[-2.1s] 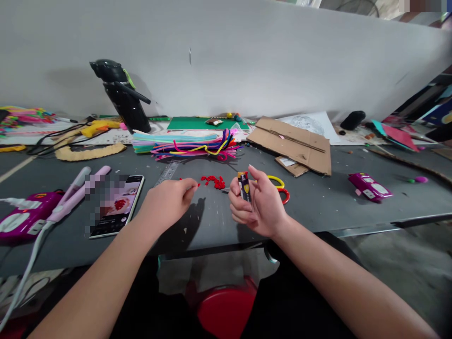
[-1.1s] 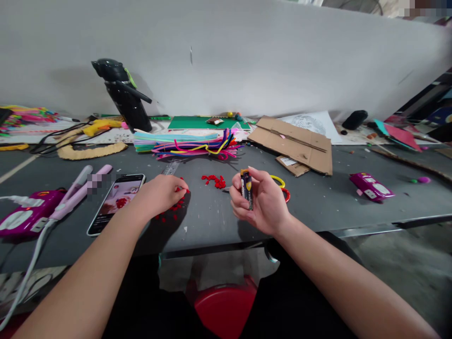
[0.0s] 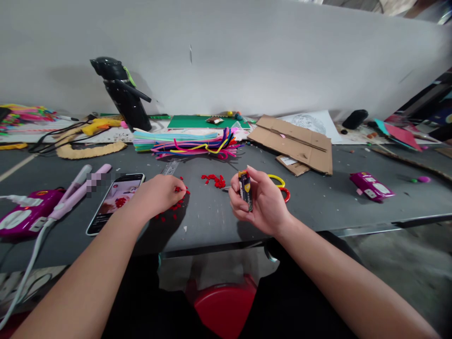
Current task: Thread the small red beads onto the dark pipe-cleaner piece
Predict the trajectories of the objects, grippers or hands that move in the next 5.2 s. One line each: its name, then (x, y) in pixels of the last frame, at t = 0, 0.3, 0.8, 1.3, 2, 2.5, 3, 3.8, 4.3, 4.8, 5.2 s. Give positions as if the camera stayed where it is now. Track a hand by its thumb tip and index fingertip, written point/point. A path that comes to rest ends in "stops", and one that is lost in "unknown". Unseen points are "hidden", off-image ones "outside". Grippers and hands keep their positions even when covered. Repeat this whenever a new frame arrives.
dark lighter with yellow emblem and red button: (246, 189) (245, 189) (238, 187) (233, 194) (230, 201) (229, 201) (230, 200) (229, 200) (232, 200) (232, 196) (232, 189)
left hand: (185, 194)/(180, 200) (184, 192)/(180, 197) (214, 189)/(217, 184) (220, 193)/(226, 181) (225, 195)/(227, 188) (226, 196)/(227, 202) (222, 195)/(224, 207) (222, 195)/(222, 204) (223, 194)/(226, 198) (223, 193)/(227, 194) (211, 185)/(216, 181)
right hand: (246, 166)/(241, 189) (246, 166)/(240, 189) (229, 191)/(223, 192) (233, 184)/(228, 200) (233, 185)/(223, 208) (232, 187)/(226, 211) (231, 185)/(226, 211) (230, 187)/(225, 211) (230, 182)/(227, 208) (231, 180)/(229, 206) (238, 174)/(221, 190)

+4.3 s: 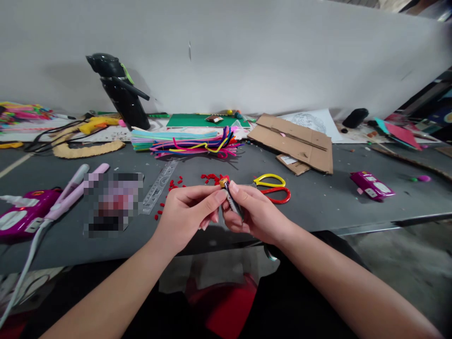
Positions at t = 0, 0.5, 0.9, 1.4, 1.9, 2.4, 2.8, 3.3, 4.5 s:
dark lighter with yellow emblem and red button: (232, 201) (232, 196) (232, 189) (241, 190) (240, 190) (242, 184) (245, 186) (243, 182) (241, 181)
small red pipe-cleaner piece: (206, 182) (206, 182) (206, 182) (206, 182) (206, 182) (206, 182) (206, 182) (203, 181) (222, 188)
left hand: (224, 194)/(226, 198) (224, 194)/(227, 194) (211, 185)/(216, 180) (203, 178)/(205, 177) (190, 170)/(193, 168) (202, 183)/(202, 184) (200, 184)/(202, 187) (201, 184)/(202, 183) (224, 184)/(216, 195)
right hand: (231, 182)/(228, 209) (232, 180)/(230, 206) (239, 174)/(221, 190) (243, 173)/(238, 196) (241, 170)/(233, 197) (241, 163)/(233, 185) (244, 172)/(242, 192) (248, 161)/(236, 182) (225, 185)/(224, 189)

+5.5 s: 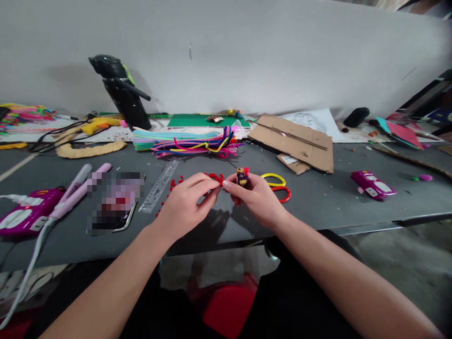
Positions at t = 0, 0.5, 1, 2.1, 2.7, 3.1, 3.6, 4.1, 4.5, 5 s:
dark lighter with yellow emblem and red button: (242, 179) (240, 185) (236, 190) (234, 197) (236, 196) (236, 195) (235, 195) (236, 196) (236, 192) (239, 196)
left hand: (215, 191)/(222, 190) (212, 188)/(218, 186) (215, 186)/(216, 184) (215, 189)/(218, 186) (222, 188)/(219, 190) (221, 187)/(218, 189) (221, 186)/(218, 188) (216, 187)/(217, 186) (211, 188)/(215, 183) (209, 189)/(215, 181)
right hand: (226, 182)/(225, 187) (238, 166)/(229, 189) (234, 175)/(229, 197) (230, 179)/(227, 201) (231, 178)/(226, 197) (231, 178)/(226, 198) (231, 178)/(226, 197) (234, 177)/(229, 202) (235, 171)/(228, 200) (234, 175)/(231, 202)

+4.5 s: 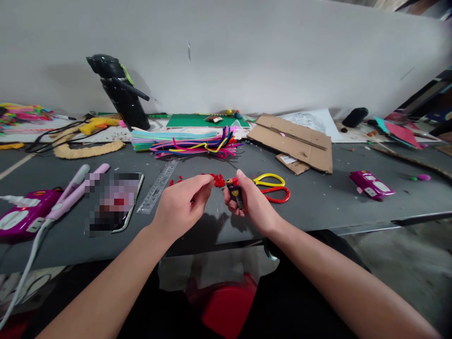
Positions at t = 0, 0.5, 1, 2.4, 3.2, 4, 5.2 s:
dark lighter with yellow emblem and red button: (235, 192) (238, 197) (237, 200) (238, 200) (237, 201) (240, 198) (232, 197)
small red pipe-cleaner piece: (215, 180) (215, 179) (220, 182) (220, 186) (222, 186) (217, 183) (220, 192)
left hand: (210, 188)/(213, 184) (208, 190)/(214, 182) (210, 193)/(218, 182) (218, 189)/(217, 190) (223, 190)/(223, 192) (216, 187)/(216, 188) (216, 194)/(216, 203)
right hand: (234, 171)/(226, 201) (233, 176)/(230, 203) (231, 183)/(230, 208) (233, 179)/(231, 208) (232, 185)/(231, 208) (234, 174)/(232, 206) (232, 185)/(233, 212)

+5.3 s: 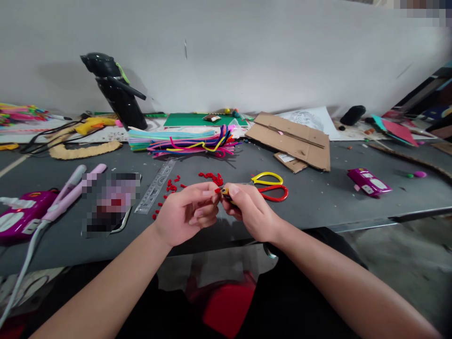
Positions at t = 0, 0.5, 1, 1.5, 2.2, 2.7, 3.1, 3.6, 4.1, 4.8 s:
dark lighter with yellow emblem and red button: (229, 196) (230, 196) (232, 197) (235, 201) (236, 202) (236, 202) (236, 201) (233, 202) (237, 199) (238, 195)
small red pipe-cleaner piece: (218, 191) (218, 191) (213, 189) (211, 183) (213, 183) (212, 183) (214, 184) (215, 184) (215, 184) (202, 179)
left hand: (212, 194)/(213, 203) (214, 194)/(213, 203) (211, 197)/(211, 198) (201, 195)/(211, 187) (205, 192)/(210, 185) (211, 187)/(211, 189) (215, 187)/(214, 191) (216, 188)/(215, 192) (216, 188)/(215, 191) (199, 181)/(199, 189)
right hand: (229, 184)/(230, 211) (229, 183)/(229, 209) (229, 182)/(231, 212) (227, 180)/(230, 210) (227, 181)/(230, 210) (229, 183)/(231, 210) (229, 185)/(229, 208) (227, 186)/(227, 209) (230, 177)/(230, 207) (236, 165)/(232, 201)

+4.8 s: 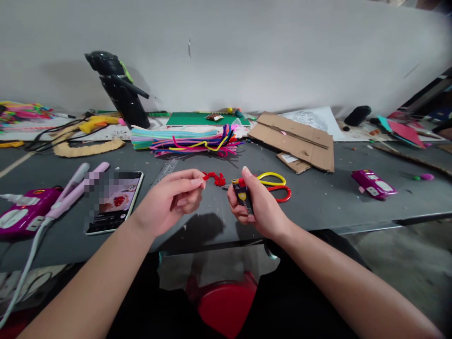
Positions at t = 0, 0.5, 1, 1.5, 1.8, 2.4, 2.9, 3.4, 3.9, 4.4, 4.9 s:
dark lighter with yellow emblem and red button: (242, 195) (242, 196) (242, 197) (242, 197) (243, 196) (242, 197) (242, 196) (244, 180) stops
small red pipe-cleaner piece: (206, 179) (181, 176) (189, 180) (187, 182) (185, 181) hidden hidden hidden hidden hidden hidden
small red pipe-cleaner piece: hidden (204, 174) (204, 174) (204, 174) (204, 174) (204, 174) (204, 175) (219, 177) (215, 193) (220, 187) (223, 185)
left hand: (202, 181)/(202, 188) (181, 182)/(179, 184) (184, 181)/(184, 185) (182, 183)/(185, 184) (179, 182)/(183, 180) (200, 174)/(200, 175) (200, 174)/(200, 178) (214, 179)/(208, 183) (222, 192)/(211, 196) (216, 190)/(218, 186) (212, 191)/(219, 187)
right hand: (240, 165)/(235, 201) (238, 167)/(234, 203) (238, 168)/(234, 205) (238, 169)/(234, 206) (238, 168)/(235, 204) (238, 169)/(234, 204) (238, 170)/(233, 204) (223, 186)/(223, 183) (219, 191)/(221, 192) (226, 182)/(225, 190) (224, 184)/(225, 191)

